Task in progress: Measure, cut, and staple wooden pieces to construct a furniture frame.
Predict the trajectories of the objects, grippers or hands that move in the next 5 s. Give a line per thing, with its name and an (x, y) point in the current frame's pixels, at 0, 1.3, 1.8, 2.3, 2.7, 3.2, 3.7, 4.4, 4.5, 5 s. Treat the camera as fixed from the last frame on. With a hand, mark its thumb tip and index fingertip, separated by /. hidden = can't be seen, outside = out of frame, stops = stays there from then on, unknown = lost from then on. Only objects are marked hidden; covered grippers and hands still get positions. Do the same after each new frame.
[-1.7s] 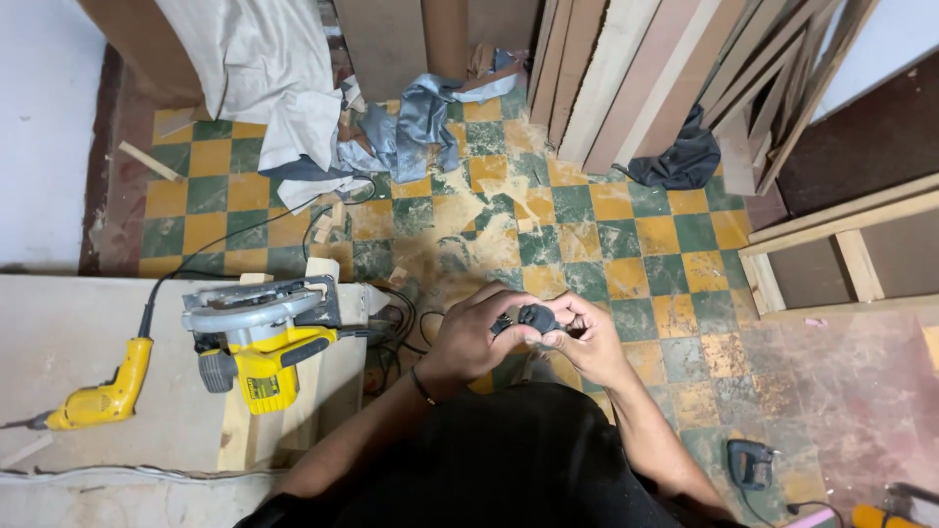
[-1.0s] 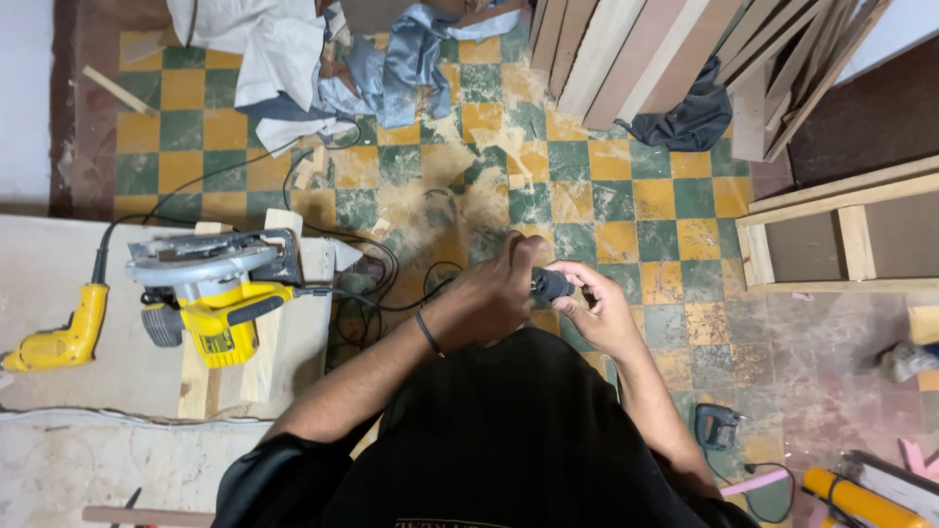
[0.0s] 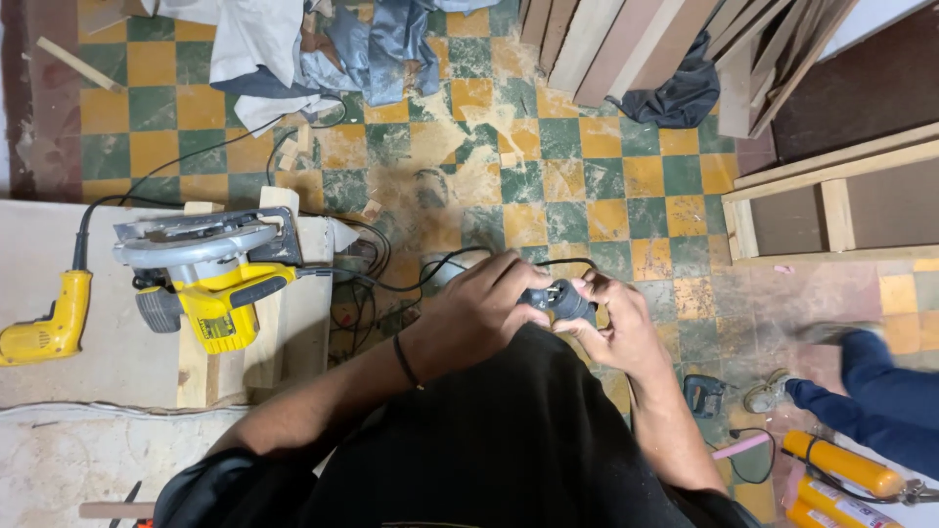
black power plug with cord: (534, 298) hidden (451, 299) (499, 291) (516, 286) (508, 268) (496, 251) (476, 276) (475, 280) (472, 291)
black extension cord socket: (572, 302) (526, 308) (477, 306) (516, 311) (549, 313) (541, 291) (528, 274) (487, 288) (489, 289) (486, 299)
left hand: (545, 321)/(542, 285) (510, 311)/(535, 268) (446, 305)/(463, 286) (503, 295)/(506, 284) (478, 269)/(467, 273) (448, 263)/(445, 267) (424, 247)/(421, 250) (458, 277)/(468, 241) (458, 280)/(463, 242) (421, 388)/(405, 365)
right hand: (554, 327)/(582, 293) (505, 320)/(516, 276) (458, 319)/(454, 304) (501, 316)/(505, 299) (531, 317)/(534, 305) (525, 289)/(527, 277) (504, 277)/(509, 275) (475, 305)/(483, 298) (476, 312)/(485, 298) (481, 318)/(486, 310)

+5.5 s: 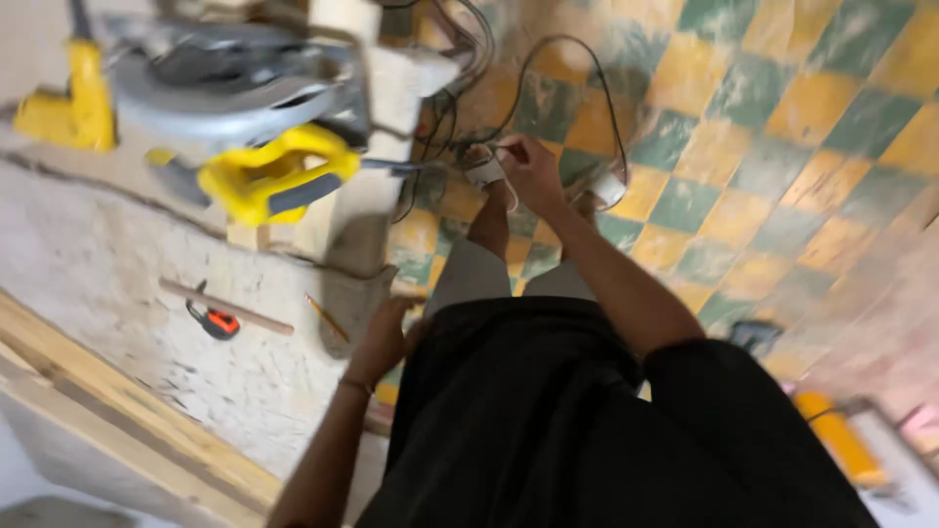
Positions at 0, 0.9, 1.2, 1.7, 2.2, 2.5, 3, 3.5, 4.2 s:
yellow circular saw: (249, 125) (390, 49) (489, 28) (429, 20) (433, 14) (428, 13) (422, 14) (397, 4) outside
pale wooden plank: (323, 198) (322, 153) (331, 6) outside outside outside outside outside hidden
left hand: (423, 324)/(419, 308) (343, 207)/(298, 188) (368, 118)/(315, 98) (387, 110)/(336, 97) (365, 113)/(329, 99) (373, 112)/(329, 95) (368, 117)/(338, 102) (377, 121)/(343, 100) (399, 124)/(359, 95)
right hand: (501, 163)/(503, 156) (441, 117)/(431, 103) (539, 87)/(535, 75) (449, 108)/(434, 66) (428, 110)/(431, 73) (424, 110)/(432, 81) (419, 111)/(432, 87) (393, 105)/(403, 74) (323, 65)/(339, 37)

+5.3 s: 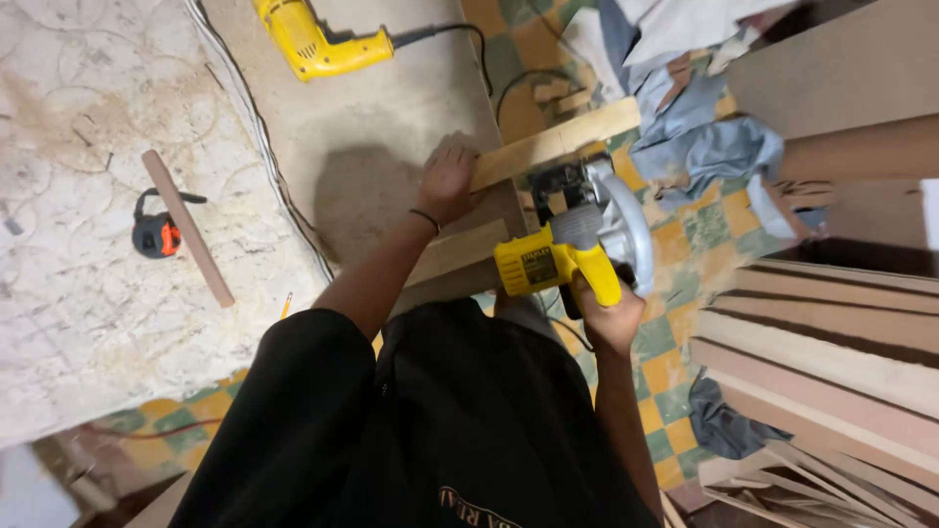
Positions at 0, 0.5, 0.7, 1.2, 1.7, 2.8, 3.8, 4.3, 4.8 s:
yellow circular saw: (580, 239) (553, 222) (562, 216) (562, 213) (558, 203) (534, 160) (635, 168) (463, 179) (468, 168)
pale wooden plank: (458, 252) (458, 252) (458, 252) (458, 252) (458, 252) (458, 252) (459, 267) (94, 402) outside
pale wooden plank: (540, 148) (540, 151) (538, 136) (546, 137) (547, 138) (415, 266) (443, 235) (104, 375) outside
left hand: (481, 196)/(472, 163) (476, 202)/(465, 171) (462, 200)/(452, 169) (467, 193)/(459, 166) (455, 195)/(447, 169) (460, 209)/(458, 171) (453, 284)/(424, 217) (115, 363)/(93, 379) outside
right hand: (587, 283)/(587, 282) (538, 271)/(548, 257) (532, 264)/(548, 250) (530, 256)/(543, 244) (523, 252)/(540, 236) (518, 193)/(529, 188) (648, 221)/(660, 209) (458, 239)/(466, 229) (452, 235)/(445, 209)

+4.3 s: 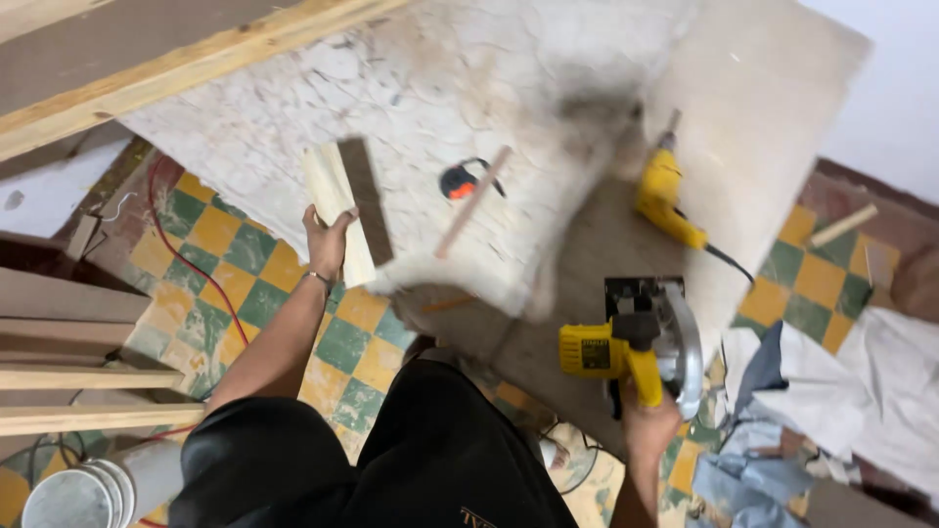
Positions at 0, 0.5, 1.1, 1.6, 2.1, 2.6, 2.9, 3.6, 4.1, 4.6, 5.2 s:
yellow circular saw: (638, 345) (629, 341) (592, 324) (601, 317) stops
pale wooden plank: (330, 217) outside outside stops
pale wooden plank: (348, 210) outside outside hidden hidden hidden hidden hidden hidden hidden hidden
narrow pale wood batten: (842, 226) (842, 226) (842, 226) (842, 226) (842, 226) (842, 226) (842, 226) (842, 226) (842, 226) (845, 230) (928, 296)
left hand: (357, 210)/(320, 200) outside (392, 264)/(387, 243) (263, 417)/(379, 402) outside/(339, 520) outside outside outside outside (837, 258)/(819, 236) (909, 301)/(896, 306)
right hand: (631, 381)/(638, 379) (596, 369)/(610, 349) (482, 325)/(522, 311) (393, 401)/(453, 358) outside/(383, 494) outside outside outside outside (933, 248)/(928, 252) outside

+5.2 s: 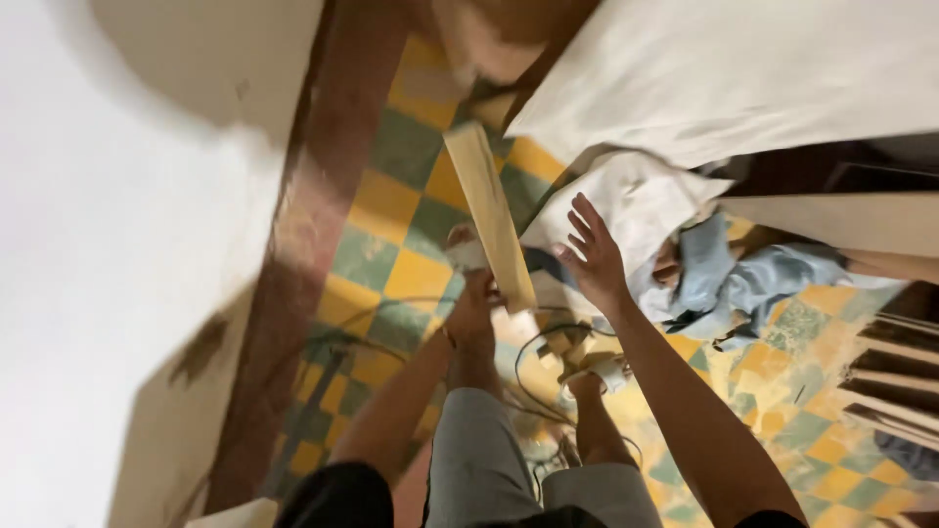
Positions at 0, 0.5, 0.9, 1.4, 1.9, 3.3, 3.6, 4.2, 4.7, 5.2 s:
narrow pale wood batten: (490, 217) outside outside outside outside outside outside outside stops
left hand: (502, 291)/(506, 274) outside outside outside outside outside outside outside outside outside
right hand: (562, 251)/(582, 207) outside outside outside outside outside outside outside outside outside

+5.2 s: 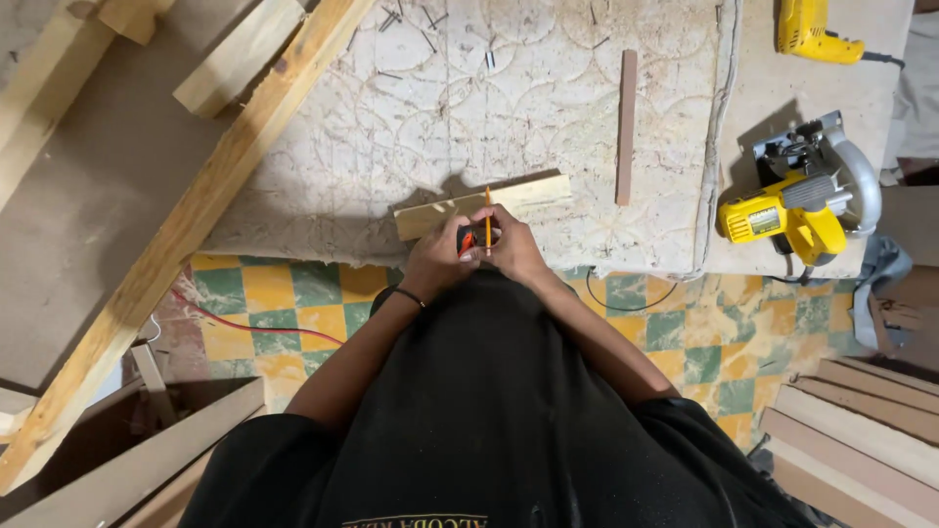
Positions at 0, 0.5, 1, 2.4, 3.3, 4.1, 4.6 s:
orange pencil: (489, 220) (595, 179) (580, 178) (467, 181) (482, 199) (474, 204) (472, 206)
black and orange tape measure: (469, 239) (422, 225) (387, 225) (389, 217) (394, 240) stops
left hand: (479, 251)/(464, 230) (429, 235)/(436, 206) (404, 220)/(388, 223) (396, 212)/(391, 211) (406, 235)/(390, 238) stops
right hand: (465, 257)/(477, 227) (570, 178)/(576, 172) (564, 174)/(574, 173) (447, 191)/(455, 188) (462, 211)/(469, 207) (453, 215)/(460, 213) (454, 215)/(459, 213)

